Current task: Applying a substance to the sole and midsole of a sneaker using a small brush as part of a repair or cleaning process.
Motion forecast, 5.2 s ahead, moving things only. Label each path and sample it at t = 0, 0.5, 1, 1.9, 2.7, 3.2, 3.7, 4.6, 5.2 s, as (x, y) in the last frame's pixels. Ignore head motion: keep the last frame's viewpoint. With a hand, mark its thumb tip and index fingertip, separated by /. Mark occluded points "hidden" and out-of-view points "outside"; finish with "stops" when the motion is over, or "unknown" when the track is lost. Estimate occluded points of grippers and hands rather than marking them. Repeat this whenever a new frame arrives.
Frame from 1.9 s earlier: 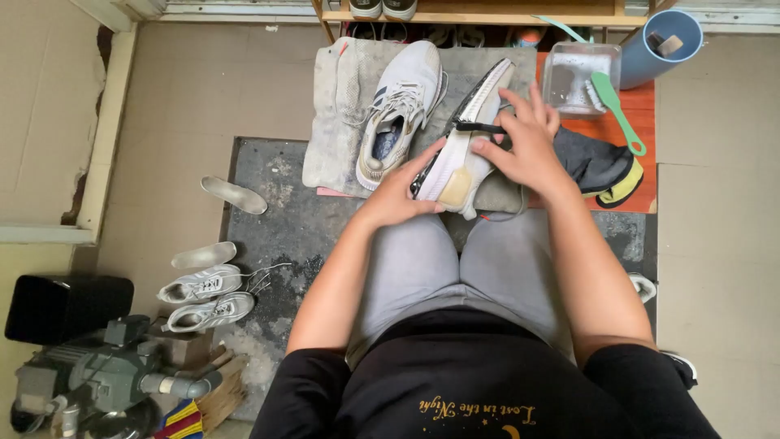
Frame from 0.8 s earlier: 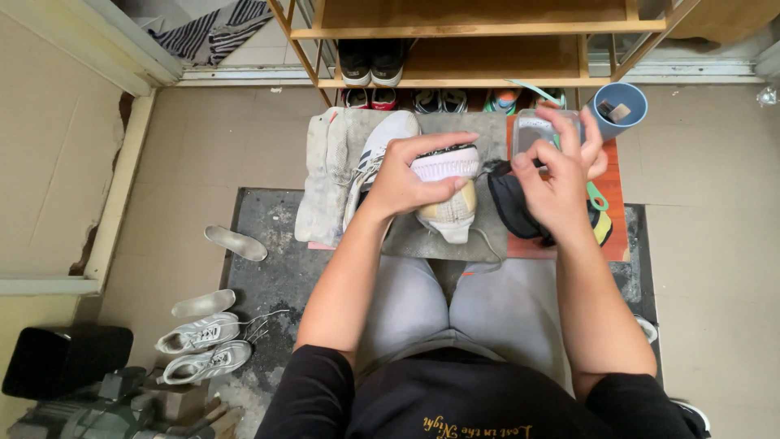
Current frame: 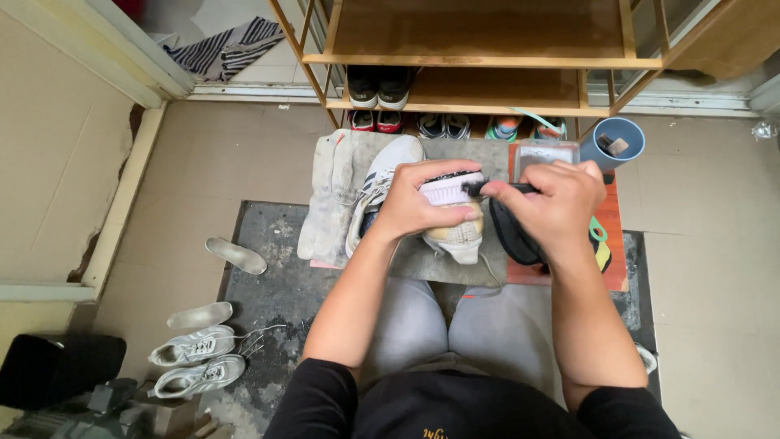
white sneaker with navy stripes and tan heel: (453, 213) (452, 206) (464, 213) (471, 217) (462, 211) (476, 217) (483, 212) (488, 205) (486, 207)
small black long-handled brush: (522, 188) (528, 187) (523, 183) (534, 173) (543, 160) (538, 159) (555, 149) (568, 149) (564, 148)
left hand: (475, 216)/(477, 169) (476, 216)/(472, 161) (486, 214)/(487, 168) (488, 215)/(489, 175) (481, 210)/(477, 166) (496, 208)/(496, 171) (506, 209)/(491, 158) (511, 200)/(502, 156) (510, 200)/(499, 153)
right hand: (486, 184)/(534, 200) (497, 182)/(541, 199) (484, 180)/(531, 194) (480, 177)/(538, 194) (496, 157)/(542, 161) (469, 177)/(516, 171) (489, 151)/(538, 161) (497, 152)/(551, 160) (492, 151)/(549, 149)

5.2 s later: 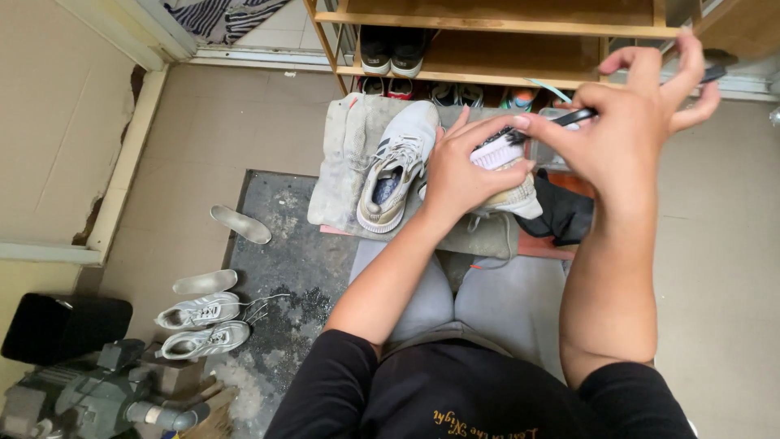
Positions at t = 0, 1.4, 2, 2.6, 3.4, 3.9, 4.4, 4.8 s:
white sneaker with navy stripes and tan heel: (502, 174) (493, 164) (498, 165) (488, 164) (474, 180) (471, 180) (466, 182) (461, 185)
small black long-handled brush: (589, 112) (546, 126) (561, 130) (565, 133) (538, 139) (542, 138) (530, 146) (535, 133)
left hand: (527, 167)/(519, 119) (520, 183)/(507, 113) (519, 188)/(508, 114) (508, 186)/(496, 113) (491, 204)/(488, 131) (491, 203)/(486, 134) (482, 204)/(480, 137) (472, 211)/(474, 137)
right hand: (513, 115)/(572, 114) (481, 147)/(538, 130) (494, 139)/(542, 139) (501, 138)/(550, 141) (494, 135)/(533, 150) (489, 132)/(538, 145) (484, 152)/(530, 159) (490, 123)/(533, 139)

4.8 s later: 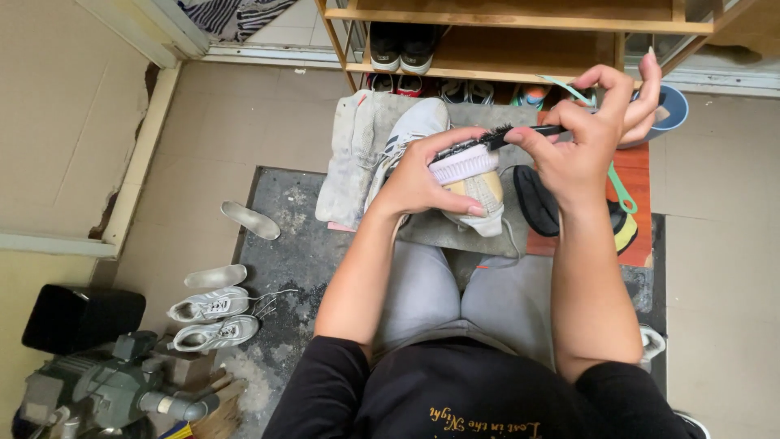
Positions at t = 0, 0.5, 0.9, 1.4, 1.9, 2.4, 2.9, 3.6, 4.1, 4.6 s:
white sneaker with navy stripes and tan heel: (470, 183) (463, 183) (464, 186) (455, 185) (438, 167) (428, 187) (427, 188) (434, 186) (436, 172) (449, 182)
small black long-handled brush: (548, 130) (533, 152) (532, 150) (527, 144) (507, 156) (507, 166) (508, 154) (490, 144) (496, 173) (487, 221)
left hand: (481, 210)/(485, 134) (473, 208)/(479, 138) (473, 211)/(481, 140) (459, 211)/(474, 139) (434, 194)/(442, 117) (445, 208)/(435, 145) (445, 201)/(434, 147) (457, 196)/(431, 130) (439, 170)/(406, 154) (473, 202)/(462, 137)
right hand: (502, 120)/(546, 137) (491, 156)/(533, 158) (493, 153)/(536, 156) (494, 138)/(529, 154) (482, 156)/(472, 143) (460, 165)/(483, 170) (441, 169)/(491, 173) (464, 145)/(478, 156) (465, 174)/(480, 172) (457, 217)/(460, 204)

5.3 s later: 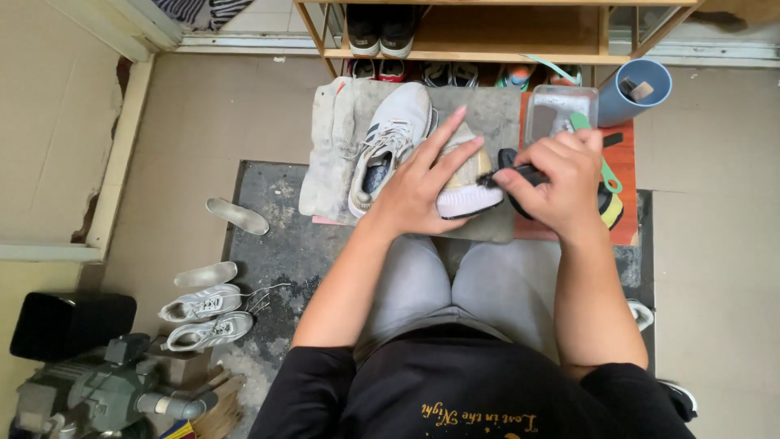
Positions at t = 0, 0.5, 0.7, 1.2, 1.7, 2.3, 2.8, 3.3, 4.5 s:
white sneaker with navy stripes and tan heel: (464, 177) (471, 169) (489, 154) (498, 142) (485, 129) (482, 139) (480, 139) (478, 141) (472, 139)
small black long-handled brush: (546, 162) (587, 155) (597, 164) (606, 141) (606, 149) (606, 72) (595, 61) (572, 74) (570, 65)
left hand: (476, 205)/(479, 142) (493, 195)/(491, 140) (498, 192)/(509, 131) (516, 187)/(520, 109) (524, 144)/(496, 87) (504, 173)/(487, 106) (505, 169)/(486, 105) (496, 178)/(487, 108) (495, 171)/(484, 105)
right hand: (495, 170)/(523, 173) (500, 165)/(546, 166) (489, 183)/(540, 174) (502, 181)/(559, 162) (570, 127)/(600, 146) (512, 111)/(587, 81) (501, 132)/(562, 94) (481, 157)/(537, 122) (485, 115)/(549, 86)

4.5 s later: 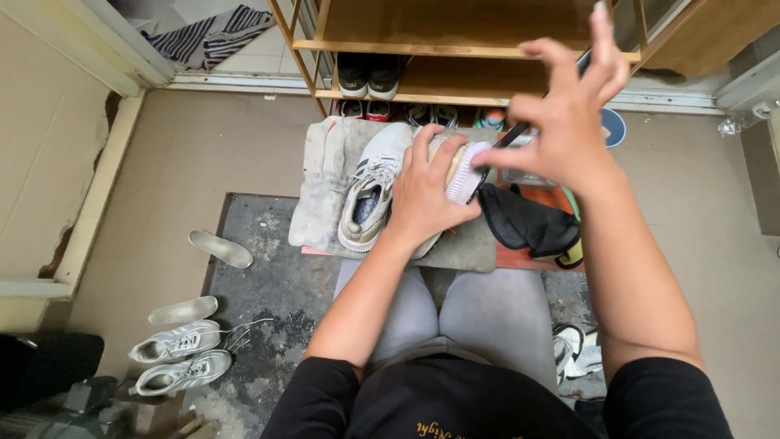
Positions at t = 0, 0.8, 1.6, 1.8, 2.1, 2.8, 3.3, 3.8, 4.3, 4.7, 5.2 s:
white sneaker with navy stripes and tan heel: (455, 173) (454, 172) (458, 177) (457, 180) (453, 182) (454, 171) (433, 196) (453, 175) stops
small black long-handled brush: (536, 112) (536, 110) (539, 122) (534, 128) (531, 142) (508, 177) (487, 200) (496, 196) (498, 204) (492, 213) (499, 193)
left hand: (476, 202)/(464, 144) (473, 200)/(461, 143) (476, 206)/(466, 147) (474, 208)/(466, 149) (468, 216)/(464, 150) (482, 199)/(443, 168) (438, 235)/(400, 174) (447, 230)/(418, 187) (457, 228)/(424, 185) (449, 238)/(424, 187) (446, 235)/(426, 179)
right hand: (466, 153)/(519, 128) (469, 144)/(517, 126) (472, 156)/(528, 137) (483, 138)/(530, 137) (499, 139)/(527, 146) (521, 166)/(507, 170) (489, 194)/(491, 196) (504, 192)/(505, 189) (485, 201)/(485, 196) (469, 220)/(478, 214) (461, 205)/(475, 201)

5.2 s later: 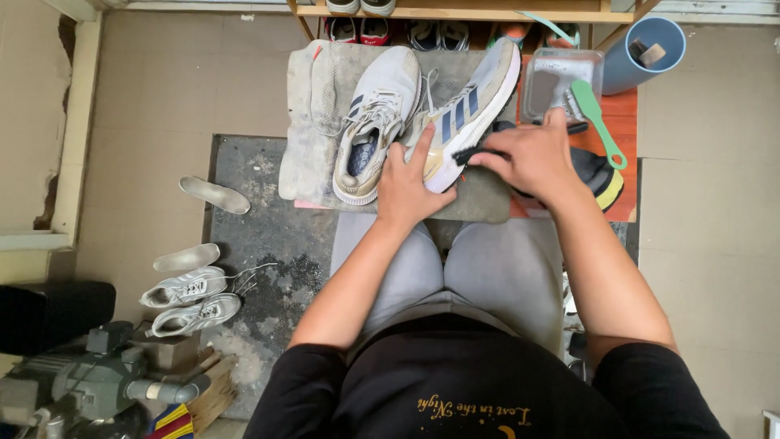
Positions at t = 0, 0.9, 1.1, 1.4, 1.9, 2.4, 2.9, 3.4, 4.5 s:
small black long-handled brush: (517, 141) (511, 124) (499, 146) (503, 139) (494, 145) (501, 147) (499, 154) (494, 150) (488, 137)
left hand: (453, 190)/(431, 126) (455, 192)/(430, 130) (455, 191)/(432, 133) (457, 193)/(434, 140) (458, 190)/(430, 142) (455, 192)/(427, 138) (448, 200)/(441, 139) (448, 199)/(438, 138) (447, 199)/(428, 134)
right hand: (471, 157)/(488, 151) (465, 136)/(496, 137) (447, 171)/(480, 166) (450, 168)/(489, 163) (449, 183)/(479, 177) (451, 171)/(481, 165) (449, 170)/(488, 164) (445, 171)/(479, 158) (448, 163)/(482, 155)

